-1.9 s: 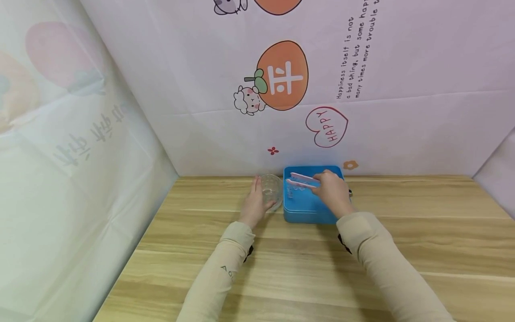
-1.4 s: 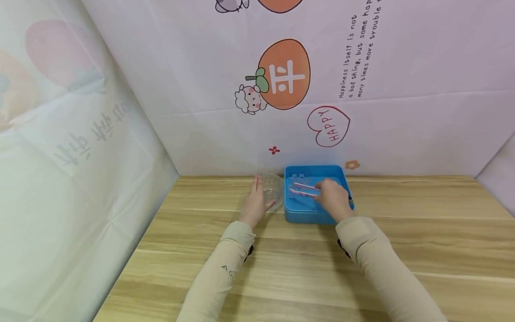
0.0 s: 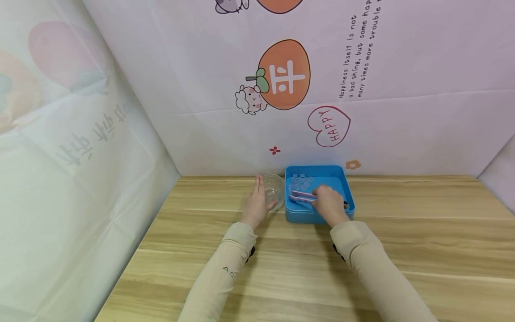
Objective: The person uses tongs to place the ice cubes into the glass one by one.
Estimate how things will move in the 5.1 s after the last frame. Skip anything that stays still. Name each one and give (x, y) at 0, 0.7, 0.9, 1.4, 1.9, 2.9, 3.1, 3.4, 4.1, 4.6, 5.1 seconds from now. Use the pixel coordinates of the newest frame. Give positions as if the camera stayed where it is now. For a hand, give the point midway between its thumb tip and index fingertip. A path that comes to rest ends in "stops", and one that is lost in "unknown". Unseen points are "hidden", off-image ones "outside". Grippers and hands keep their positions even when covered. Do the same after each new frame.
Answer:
pink tongs: (306, 197) (313, 194) (315, 192) (316, 186) (312, 179) (295, 185) (294, 187) (295, 186) (293, 184) (302, 180) (311, 186)
clear ice cube: (293, 194) (300, 191) (302, 190) (301, 182) (297, 176) (279, 183) (278, 184) (278, 184) (273, 193) hidden hidden
right hand: (317, 198) (325, 196) (328, 195) (329, 189) (325, 183) (306, 188) (305, 190) (305, 191) (305, 188) (314, 183) (324, 190)

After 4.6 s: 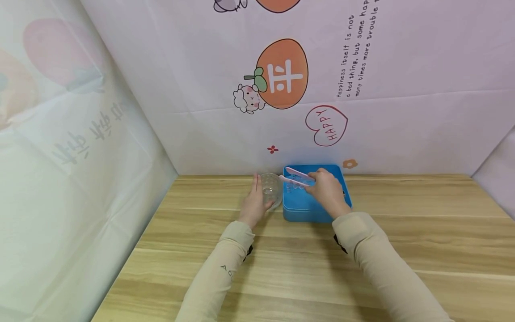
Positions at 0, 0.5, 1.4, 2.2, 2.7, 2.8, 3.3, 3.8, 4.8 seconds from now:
pink tongs: (299, 179) (309, 185) (311, 190) (311, 191) (307, 192) (307, 192) (304, 192) (305, 193) (306, 195)
right hand: (311, 182) (321, 188) (323, 194) (322, 194) (318, 195) stops

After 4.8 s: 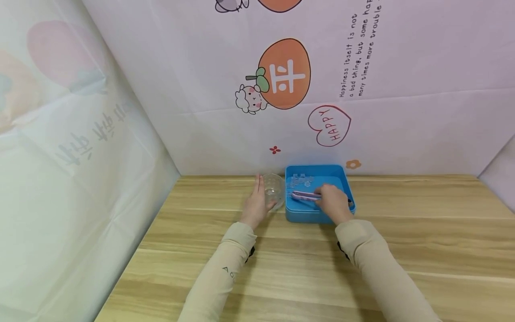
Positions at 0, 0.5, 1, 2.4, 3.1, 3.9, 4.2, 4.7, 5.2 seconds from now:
pink tongs: (309, 196) (313, 192) (314, 184) (289, 186) (293, 181) (307, 192) (305, 195) stops
clear ice cube: (295, 194) (300, 190) (298, 181) (274, 184) (272, 193) hidden hidden hidden hidden
right hand: (319, 198) (325, 195) (327, 188) (301, 189) (306, 185) (319, 194) (316, 198) stops

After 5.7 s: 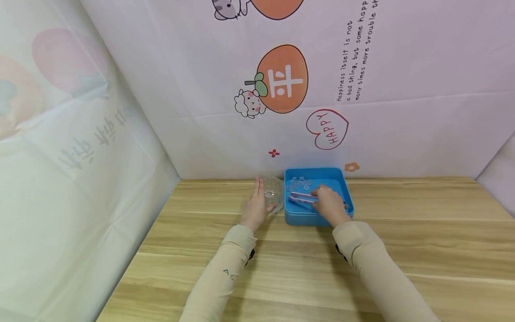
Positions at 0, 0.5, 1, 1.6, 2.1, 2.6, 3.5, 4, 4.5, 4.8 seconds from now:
pink tongs: (306, 198) (314, 190) (309, 180) (296, 184) (295, 188) (300, 181) (317, 190) (317, 191) (313, 193) (313, 192)
clear ice cube: (292, 195) (299, 187) (294, 176) (279, 182) (278, 186) (272, 196) hidden hidden hidden hidden
right hand: (317, 199) (326, 193) (323, 185) (309, 189) (307, 192) (313, 186) (329, 193) (329, 194) (325, 195) (325, 195)

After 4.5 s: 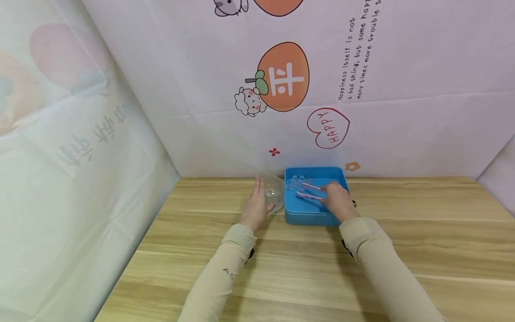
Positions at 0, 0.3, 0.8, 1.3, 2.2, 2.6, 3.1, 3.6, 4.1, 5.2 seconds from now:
pink tongs: (314, 192) (313, 192) (310, 193) (309, 195) (313, 196) (319, 193) (314, 181) (299, 181) (291, 187) (293, 188)
clear ice cube: hidden (298, 189) (298, 189) (295, 192) (299, 193) (305, 190) (299, 177) (283, 178) (275, 185) (273, 194)
right hand: (326, 195) (325, 195) (322, 196) (320, 198) (325, 199) (330, 195) (328, 186) (313, 185) (304, 191) (307, 192)

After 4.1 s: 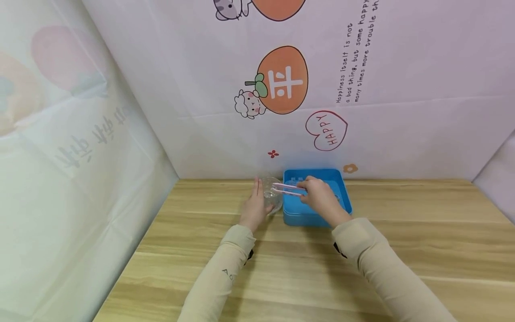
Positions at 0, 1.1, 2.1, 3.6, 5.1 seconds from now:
pink tongs: (290, 189) (292, 189) (294, 184) (320, 189) (313, 188)
right hand: (303, 193) (305, 193) (307, 188) (331, 193) (325, 191)

